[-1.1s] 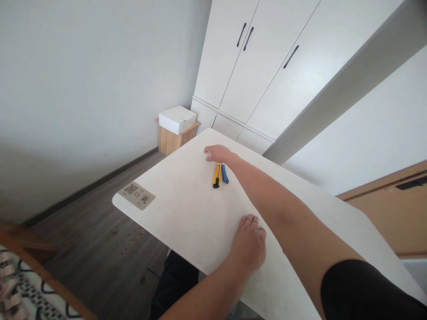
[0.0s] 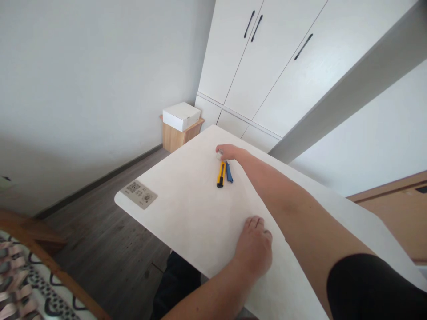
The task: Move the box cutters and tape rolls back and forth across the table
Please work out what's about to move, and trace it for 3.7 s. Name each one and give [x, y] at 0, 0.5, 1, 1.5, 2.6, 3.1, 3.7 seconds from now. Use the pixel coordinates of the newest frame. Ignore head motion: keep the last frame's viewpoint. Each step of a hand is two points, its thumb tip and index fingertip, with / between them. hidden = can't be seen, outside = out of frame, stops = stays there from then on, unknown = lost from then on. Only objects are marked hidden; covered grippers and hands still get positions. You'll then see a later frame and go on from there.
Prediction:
bunch of clear tape rolls: [219, 155] [219, 155] [225, 153] [296, 233] [298, 245] [389, 274] [396, 282]
right hand: [222, 159]/[216, 152] [222, 160]/[216, 154] [226, 159]/[221, 152] [299, 241]/[287, 227] [298, 253]/[288, 239] [388, 283]/[371, 264] [395, 292]/[380, 274]

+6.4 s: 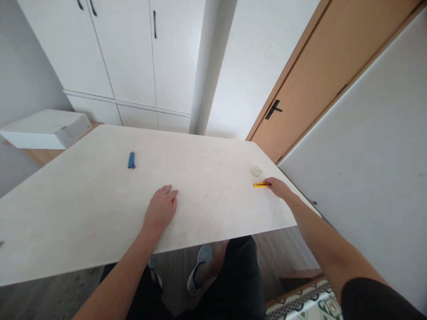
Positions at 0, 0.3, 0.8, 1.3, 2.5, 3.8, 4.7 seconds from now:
blue box cutter: [131, 160] [131, 160] [131, 160] [129, 152] [271, 192] stops
right hand: [269, 186]/[262, 184] [266, 183]/[260, 179] [150, 162]/[154, 165] [122, 155]/[125, 159] [273, 195]/[268, 191] [215, 196]/[216, 184] [215, 195]/[217, 184]

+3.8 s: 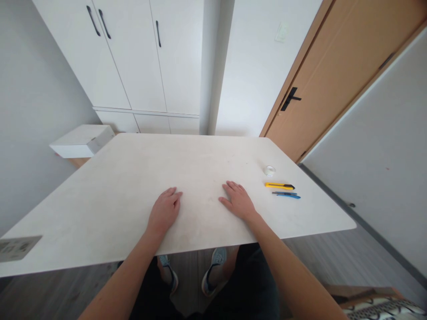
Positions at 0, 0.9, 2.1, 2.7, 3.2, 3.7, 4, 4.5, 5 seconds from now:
yellow box cutter: [280, 186] [280, 186] [280, 186] [269, 179] [166, 169] [113, 183] stops
blue box cutter: [286, 195] [286, 195] [283, 192] [273, 180] [168, 168] [101, 187] stops
bunch of clear tape rolls: [270, 171] [270, 171] [270, 171] [270, 171] [270, 171] [270, 171] [249, 166] [218, 160] [117, 172]
right hand: [221, 198]/[222, 186] [221, 197]/[223, 185] [287, 194]/[281, 191] [278, 186]/[273, 180] [171, 174]/[170, 176] [126, 180]/[126, 174] [246, 166]/[250, 159] [215, 163]/[214, 160] [111, 174]/[111, 168]

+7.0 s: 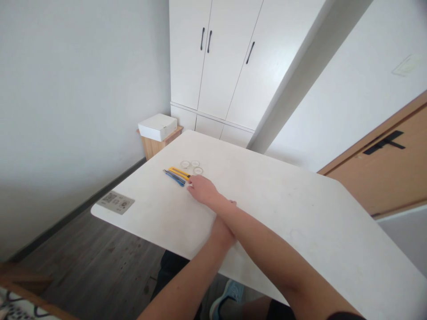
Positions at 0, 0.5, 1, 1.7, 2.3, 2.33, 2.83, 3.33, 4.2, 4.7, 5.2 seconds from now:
right hand: [191, 186]/[190, 185] [290, 231]/[287, 224] [301, 249]/[302, 232] [306, 252]/[307, 236] unknown

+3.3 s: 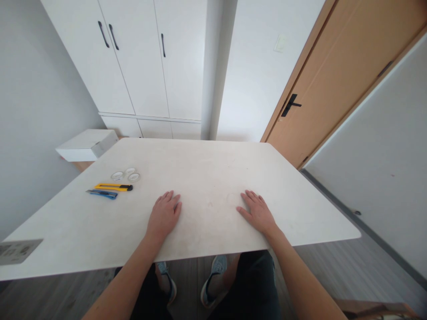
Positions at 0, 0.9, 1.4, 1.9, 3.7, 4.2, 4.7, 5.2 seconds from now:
bunch of clear tape rolls: [127, 175] [127, 175] [125, 173] [123, 173] [108, 177] [106, 177] [110, 174] [208, 180]
right hand: [239, 207]/[241, 194] [166, 180]/[163, 175] [135, 179]/[135, 170] [131, 174]/[126, 169] [119, 179]/[110, 178] [119, 178]/[109, 179] [122, 178]/[115, 174] [214, 184]/[209, 180]

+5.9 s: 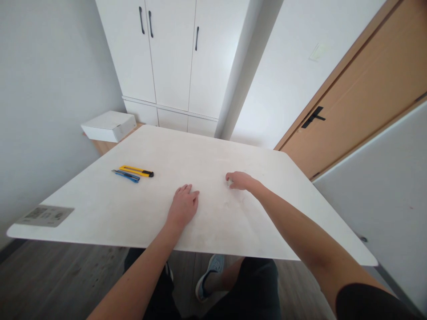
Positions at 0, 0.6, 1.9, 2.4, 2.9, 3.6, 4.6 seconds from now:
yellow box cutter: [137, 171] [137, 171] [137, 171] [137, 171] [150, 167] [302, 201] [298, 202]
bunch of clear tape rolls: [230, 181] [230, 182] [289, 184] stops
right hand: [231, 187]/[227, 181] [232, 188]/[228, 181] [274, 177]/[276, 171] [150, 175]/[150, 171] [163, 172]/[162, 169] [312, 206]/[304, 201] [225, 187]/[222, 186]

